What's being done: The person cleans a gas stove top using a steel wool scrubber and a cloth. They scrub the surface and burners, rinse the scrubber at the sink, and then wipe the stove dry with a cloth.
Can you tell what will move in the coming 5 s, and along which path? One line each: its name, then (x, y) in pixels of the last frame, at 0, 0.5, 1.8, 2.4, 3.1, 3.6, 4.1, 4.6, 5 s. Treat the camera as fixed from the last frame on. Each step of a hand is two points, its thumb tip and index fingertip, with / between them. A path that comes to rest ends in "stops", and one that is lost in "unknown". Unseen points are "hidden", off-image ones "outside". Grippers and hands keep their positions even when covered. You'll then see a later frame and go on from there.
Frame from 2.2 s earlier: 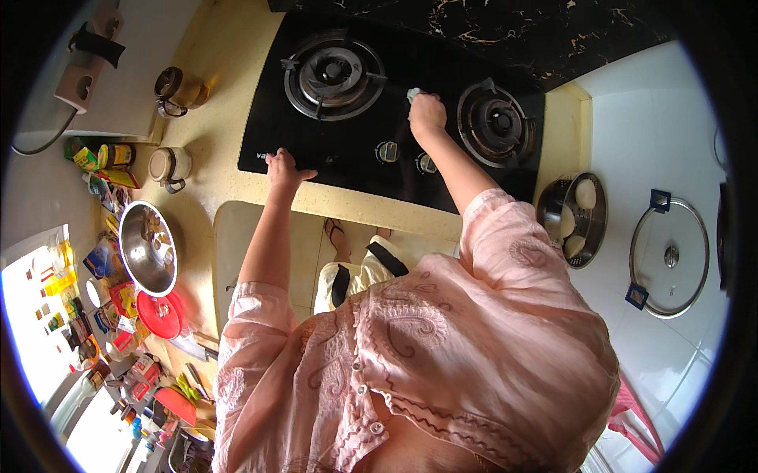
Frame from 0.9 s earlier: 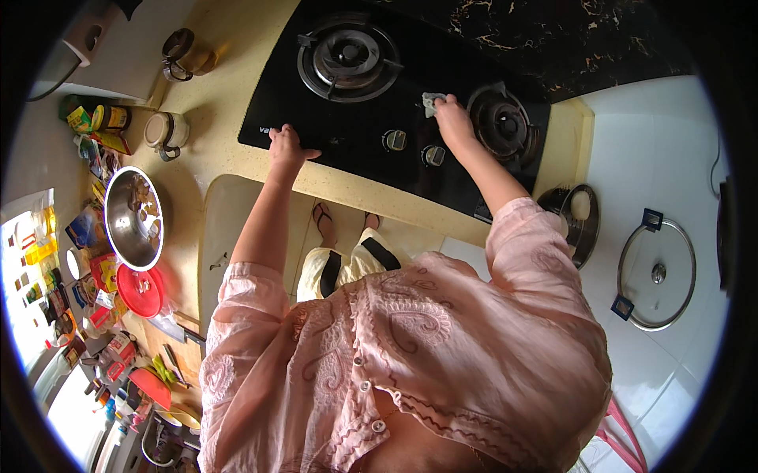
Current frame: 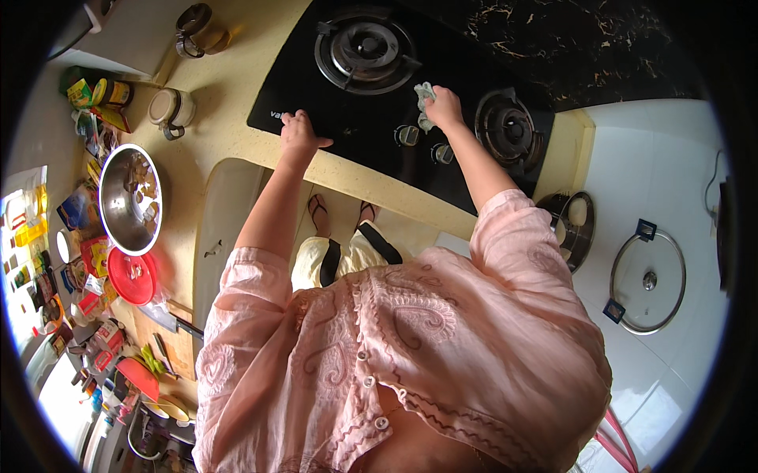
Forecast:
small grey cleaning cloth: (424, 98) (388, 105) (366, 128) (367, 130) (419, 166) (363, 147) (448, 134) (449, 172) (439, 169)
left hand: (326, 145)/(305, 124) (333, 142)/(310, 117) (336, 142)/(318, 119) (334, 142)/(322, 126) (325, 144)/(313, 126) (321, 142)/(308, 126) (313, 140)/(300, 128) (306, 142)/(293, 128) (307, 142)/(292, 128)
right hand: (428, 99)/(430, 95) (395, 105)/(393, 101) (372, 130)/(376, 129) (373, 131)/(381, 133) (419, 174)/(424, 172) (371, 156)/(370, 146) (460, 140)/(448, 127) (458, 181)/(448, 168) (440, 175)/(443, 174)

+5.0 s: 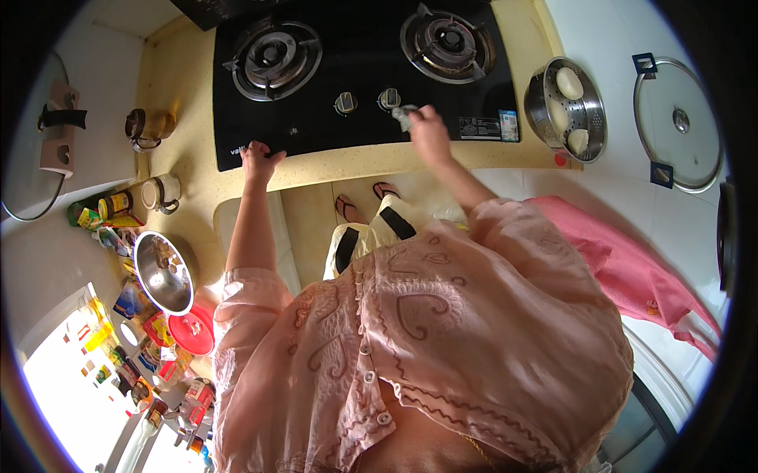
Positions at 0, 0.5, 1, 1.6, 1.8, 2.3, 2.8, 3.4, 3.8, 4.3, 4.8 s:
small grey cleaning cloth: (403, 116) (432, 123) (328, 130) (312, 123) (319, 107) (362, 52) (295, 114) (347, 50) (355, 72) (355, 72) hidden
left hand: (283, 158)/(264, 153) (289, 154)/(270, 149) (297, 150)/(277, 148) (299, 151)/(282, 146) (295, 150)/(276, 147) (292, 155)/(274, 153) (288, 150)/(274, 149) (308, 186)/(306, 190) (282, 242)/(292, 230) (307, 377)/(312, 369) (350, 414)/(352, 408)
right hand: (410, 121)/(414, 118) (431, 134)/(435, 127) (329, 144)/(336, 134) (313, 128)/(322, 125) (319, 112)/(328, 106) (368, 55)/(365, 49) (305, 110)/(296, 108) (353, 55)/(347, 42) (293, 147)/(297, 140) (291, 356)/(294, 342) (317, 397)/(316, 390)

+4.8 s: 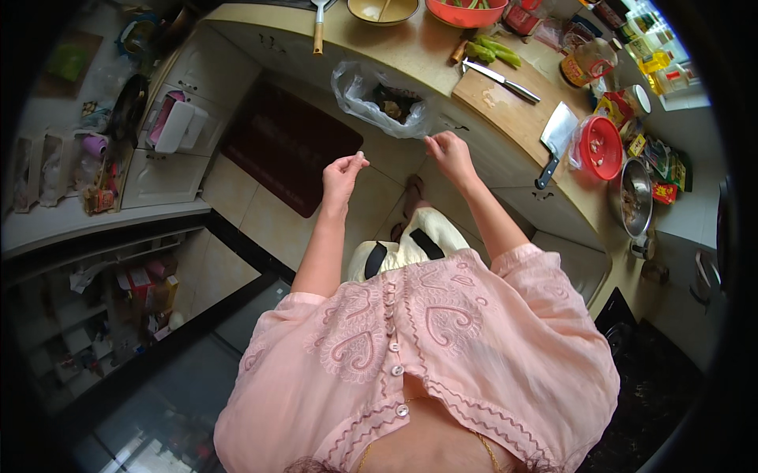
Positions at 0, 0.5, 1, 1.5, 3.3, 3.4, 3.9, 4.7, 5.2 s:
beige paper tissue: hidden hidden hidden hidden hidden hidden hidden (119, 50) (178, 54)
left hand: (361, 156)/(365, 162) (328, 116)/(324, 121) (258, 105)/(262, 111) (183, 126)/(196, 124) (77, 86)/(76, 86) (79, 93)/(77, 93) (84, 80)/(83, 79) (110, 62)/(112, 60) (175, 53)/(182, 42)
right hand: (427, 142)/(432, 148) (378, 105)/(381, 102) (284, 86)/(300, 86) (213, 101)/(222, 99) unknown

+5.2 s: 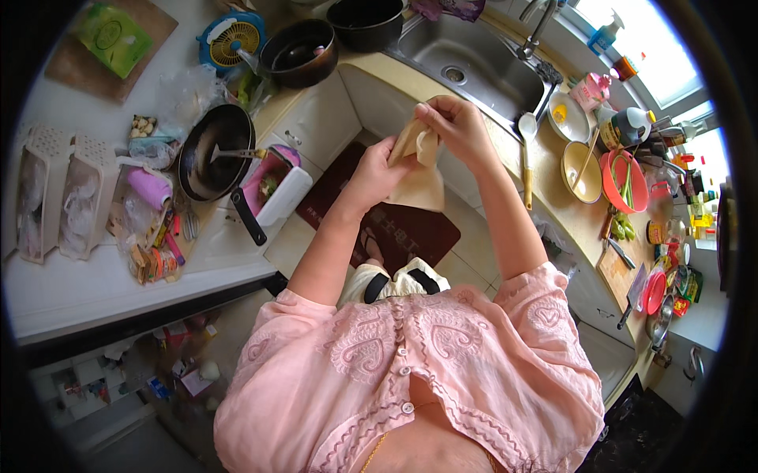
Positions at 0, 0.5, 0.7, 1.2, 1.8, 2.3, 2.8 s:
beige paper tissue: (418, 160) (359, 182) (306, 180) (225, 203) (237, 234) (426, 265) (545, 387)
left hand: (418, 159)/(414, 136) (361, 173)/(376, 174) (308, 190)/(321, 187) (224, 240)/(233, 242) (189, 223)/(186, 224) (419, 269)/(421, 264) (547, 383)/(544, 377)
right hand: (420, 107)/(420, 111) (364, 174)/(349, 170) (310, 172)/(298, 180) (231, 210)/(231, 222) (237, 237)/(242, 239) (426, 277)/(416, 274) (546, 403)/(544, 387)

